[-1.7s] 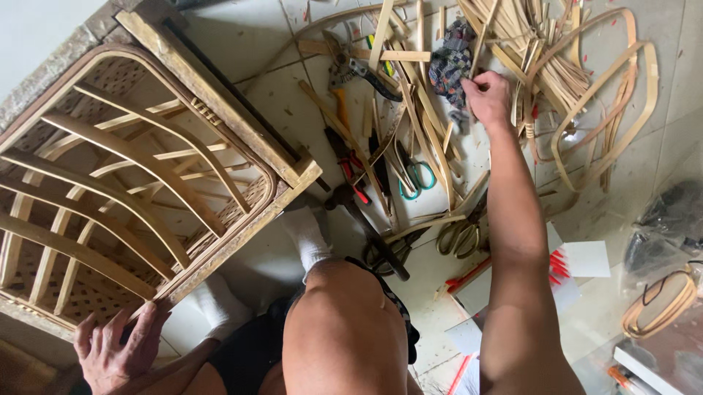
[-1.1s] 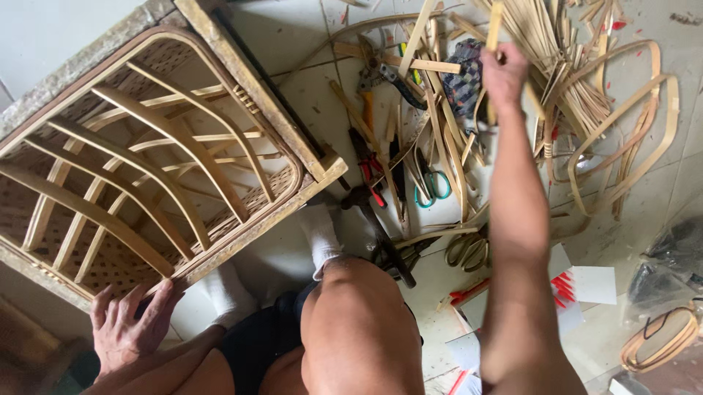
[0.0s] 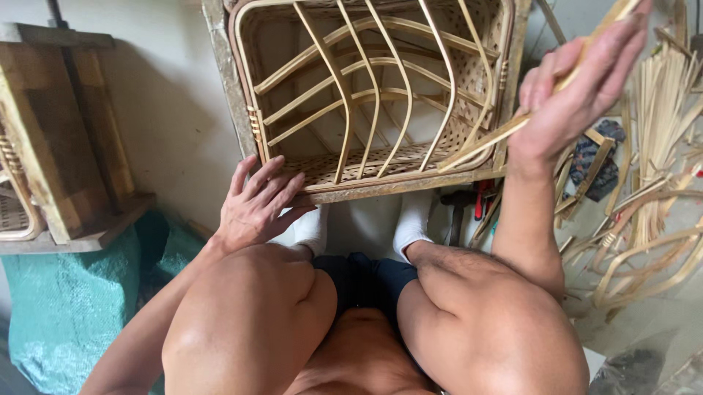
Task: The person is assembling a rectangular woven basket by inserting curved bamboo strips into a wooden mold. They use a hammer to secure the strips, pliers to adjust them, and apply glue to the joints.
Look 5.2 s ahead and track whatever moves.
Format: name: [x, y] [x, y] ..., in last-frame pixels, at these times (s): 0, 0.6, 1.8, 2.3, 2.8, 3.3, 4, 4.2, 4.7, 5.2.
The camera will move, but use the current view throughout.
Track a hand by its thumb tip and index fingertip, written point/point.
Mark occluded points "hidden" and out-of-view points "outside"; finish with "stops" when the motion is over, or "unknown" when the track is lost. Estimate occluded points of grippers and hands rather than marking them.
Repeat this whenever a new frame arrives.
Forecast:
woven basket in wooden mold: [371, 88] [369, 83] [369, 81] [374, 81] [373, 72] [373, 71] [380, 75] [379, 78] [378, 73] [367, 76]
flat bamboo strip: [544, 101] [471, 119] [477, 73] stops
hammer with dark handle: [457, 217] [457, 217] [463, 206] [523, 213] [454, 177] [442, 170] [377, 184] [407, 204] [389, 198] [473, 210]
left hand: [306, 202]/[301, 171] [296, 200]/[310, 178] [293, 195]/[312, 175] [292, 194]/[309, 176] [277, 191]/[305, 172] [275, 187]/[271, 157] [220, 147]/[216, 124] [221, 145]/[215, 122] [215, 145]/[211, 121] [220, 147]/[218, 127]
right hand: [628, 47]/[645, 7] [527, 55]/[535, 16] [467, 308]/[458, 284] [499, 221]/[481, 217] [405, 141]/[403, 172] [393, 170]/[394, 177] [345, 216]/[341, 192] [374, 220]/[368, 192] [366, 216]/[358, 186] [460, 208]/[453, 184]

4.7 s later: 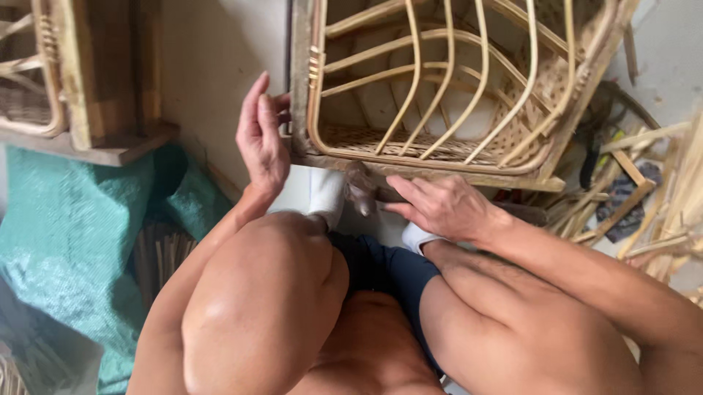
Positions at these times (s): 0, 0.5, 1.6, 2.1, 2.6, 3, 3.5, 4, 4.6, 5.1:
woven basket in wooden mold: [448, 71] [433, 72] hidden hidden [462, 63] [456, 84] [451, 84] [425, 34] [430, 9] [458, 17]
hammer with dark handle: [412, 200] [500, 227] [602, 107] outside outside [363, 31] [361, 83] [669, 8] [570, 123] [537, 170]
right hand: [399, 213]/[399, 181] [491, 226]/[492, 201] [600, 97]/[579, 107] outside outside [350, 31]/[347, 29] [353, 87]/[343, 57] outside [561, 102]/[561, 104] [530, 152]/[528, 154]

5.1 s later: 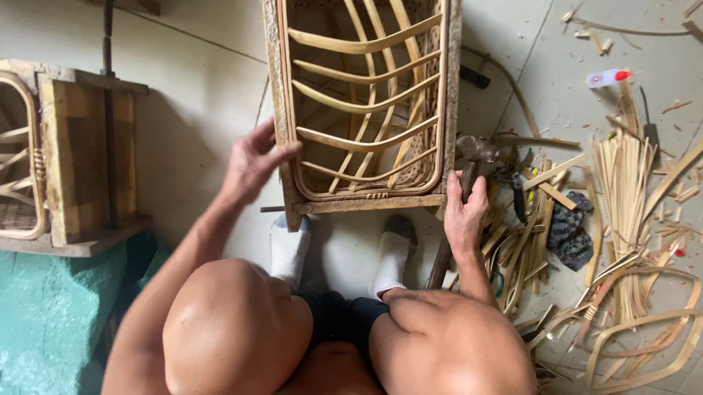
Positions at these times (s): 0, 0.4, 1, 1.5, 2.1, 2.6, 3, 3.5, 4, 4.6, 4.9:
woven basket in wooden mold: [365, 88] [365, 92] [373, 101] [368, 115] [370, 115] [369, 116] [363, 113] [372, 118] [354, 115] [341, 109] [340, 104]
hammer with dark handle: [464, 192] [460, 185] [472, 199] [485, 232] [473, 217] [412, 226] [369, 223] [419, 252] [473, 284] [433, 210] [445, 175]
left hand: [296, 142]/[286, 105] [292, 144]/[285, 113] [285, 185]/[278, 164] [326, 216]/[329, 187] [316, 203]/[343, 184] [319, 202]/[339, 179] [264, 157]/[267, 141] [300, 200]/[301, 182] [289, 201]/[299, 179] [290, 191]/[286, 159] [290, 188]/[287, 157]
right hand: [452, 178]/[455, 181] [448, 174]/[455, 176] [459, 184]/[461, 186] [474, 224]/[476, 220] [455, 215]/[461, 205] [402, 227]/[402, 197] [358, 228]/[349, 193] [406, 267]/[401, 236] [434, 344]/[435, 322] [423, 209]/[428, 182] [433, 180]/[439, 157]

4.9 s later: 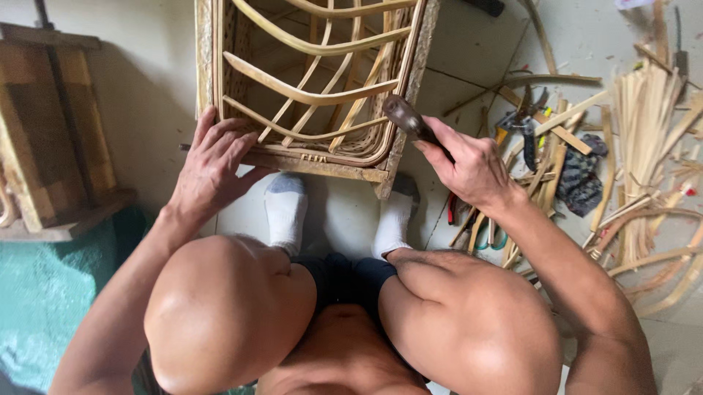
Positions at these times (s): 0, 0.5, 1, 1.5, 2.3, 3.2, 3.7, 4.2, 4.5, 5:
woven basket in wooden mold: [313, 68] [311, 58] [323, 32] [329, 33] [334, 28] [329, 30] [336, 37] [328, 44] [326, 51] [325, 41]
hammer with dark handle: [439, 145] [471, 95] [506, 61] outside outside outside [508, 121] [496, 168] outside outside
left hand: [268, 171]/[258, 137] [267, 180]/[254, 141] [239, 129]/[202, 89] [250, 136]/[203, 94] [240, 140]/[202, 97] [237, 138]/[202, 97] [243, 138]/[202, 97] [241, 152]/[215, 121] [246, 153]/[216, 123] [248, 149]/[212, 111]
right hand: [426, 152]/[432, 124] [454, 91]/[453, 70] [484, 20]/[478, 26] outside outside outside [489, 114]/[482, 128] [486, 164]/[478, 172] outside outside

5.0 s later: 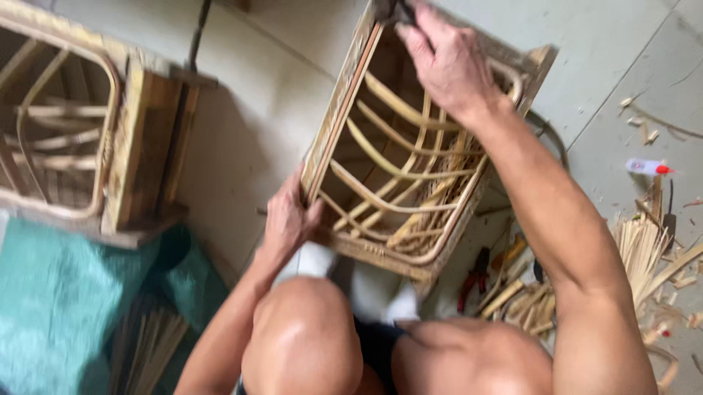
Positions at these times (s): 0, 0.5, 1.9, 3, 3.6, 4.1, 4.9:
woven basket in wooden mold: [415, 143] [416, 152] [409, 166] [407, 167] [403, 169] [405, 169] [412, 171]
hammer with dark handle: [423, 38] [384, 123] [476, 304] [496, 285] [488, 288] [455, 297] [499, 288]
left hand: [319, 203]/[302, 164] [320, 206]/[304, 167] [336, 242]/[364, 230] [330, 241]/[362, 233] [329, 240]/[362, 229] [338, 240]/[351, 216] [320, 218]/[308, 182]
right hand: [408, 35]/[404, 18] [377, 112]/[371, 87] [436, 300]/[442, 271] [469, 282]/[475, 260] [472, 289]/[478, 263] [428, 297]/[429, 267] [488, 284]/[487, 283]

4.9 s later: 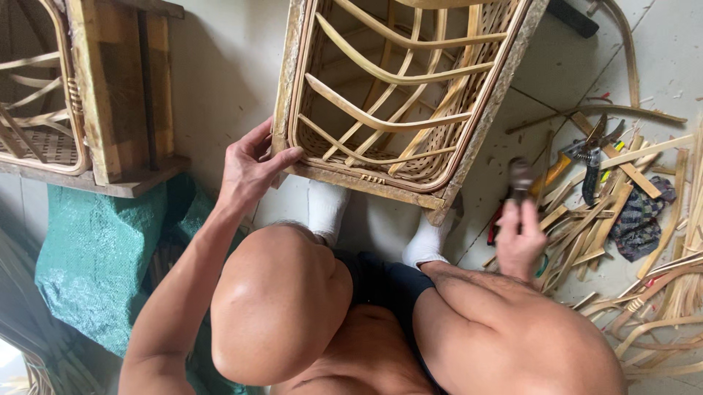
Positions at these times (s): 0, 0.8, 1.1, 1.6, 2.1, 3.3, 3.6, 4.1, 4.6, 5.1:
woven basket in wooden mold: [401, 79] [384, 77] [373, 73] [398, 74] [403, 76] [382, 66] [383, 70] [379, 75] [383, 62] [369, 47]
hammer with dark handle: [520, 208] [476, 194] [462, 222] stops
red-handled pliers: [498, 219] [498, 219] [526, 207] [521, 212] [517, 194] [257, 119] [257, 115] [338, 151] [530, 176] [503, 165]
left hand: [297, 151]/[282, 112] [306, 155]/[315, 156] [315, 164]/[315, 156] [318, 155]/[322, 155] [320, 159]/[326, 160] [315, 162]/[323, 165] [315, 160]/[324, 158] [313, 156]/[319, 153] [270, 105]/[256, 76] [260, 93]/[256, 72]
right hand: [510, 207]/[509, 205] [461, 200]/[473, 191] [491, 216]/[515, 203] [506, 216]/[517, 214] [522, 226]/[513, 200] [363, 153]/[369, 132] [364, 158]/[374, 130] [438, 182]/[421, 152] [520, 205]/[522, 186] [488, 174]/[496, 177]

